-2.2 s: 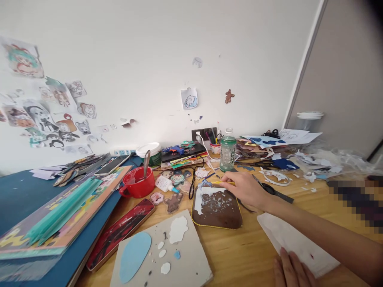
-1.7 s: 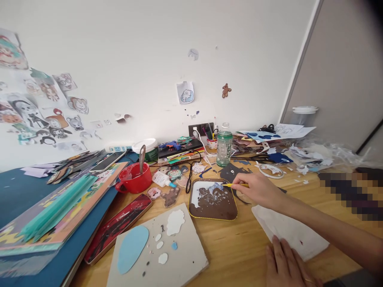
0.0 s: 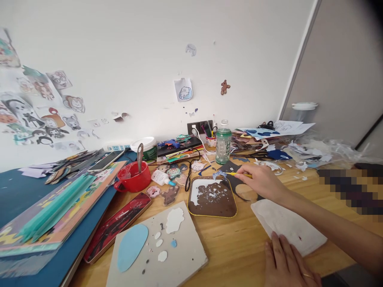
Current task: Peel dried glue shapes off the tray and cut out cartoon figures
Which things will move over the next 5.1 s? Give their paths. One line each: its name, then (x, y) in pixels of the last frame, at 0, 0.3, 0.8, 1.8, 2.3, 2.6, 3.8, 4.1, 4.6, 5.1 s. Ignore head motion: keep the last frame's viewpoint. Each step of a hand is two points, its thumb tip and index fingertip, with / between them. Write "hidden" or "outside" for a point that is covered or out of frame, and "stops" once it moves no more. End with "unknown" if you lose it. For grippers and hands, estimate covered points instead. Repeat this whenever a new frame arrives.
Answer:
yellow craft knife: (235, 174) (234, 177) (236, 179) (333, 242) (342, 228) (319, 237) (315, 220) (323, 241) (331, 251) (319, 250)
dark blue curved paper cutout: (219, 175) (219, 179) (219, 180) (296, 221) (299, 226) stops
left hand: (315, 265)/(293, 243) (317, 268)/(294, 243) (317, 267)/(293, 244) (303, 267)/(299, 250) (298, 264)/(296, 250) (297, 266)/(294, 250) (295, 265)/(294, 248) (298, 266)/(296, 249) stops
right hand: (236, 174)/(238, 178) (235, 177)/(236, 180) (236, 179)/(238, 183) (353, 247)/(340, 246) (378, 249)/(343, 229) (343, 250)/(314, 230) (335, 231)/(313, 216) (355, 258)/(323, 233) (369, 279)/(334, 246) outside/(326, 252)

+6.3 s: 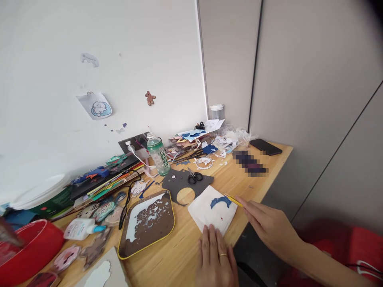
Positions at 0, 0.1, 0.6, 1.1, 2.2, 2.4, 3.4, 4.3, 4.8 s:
yellow craft knife: (233, 200) (230, 207) (227, 203) (230, 203) (227, 203) (225, 213) (223, 214) (222, 215) (226, 214)
right hand: (248, 210)/(234, 198) (245, 213)/(230, 202) (242, 213)/(229, 201) (252, 209)/(234, 200) (243, 217)/(228, 204) (240, 222)/(225, 209) (237, 222)/(223, 210) (237, 226)/(223, 213) (242, 225)/(227, 213)

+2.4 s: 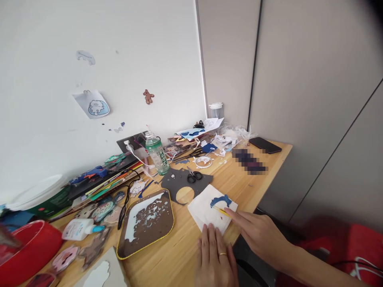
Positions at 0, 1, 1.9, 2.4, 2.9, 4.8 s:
yellow craft knife: (224, 212) (222, 212) (221, 213) (225, 213) (238, 211) hidden
right hand: (239, 220)/(224, 208) (236, 221)/(222, 209) (236, 225)/(222, 212) (241, 224)/(226, 212) (252, 218)/(238, 206) unknown

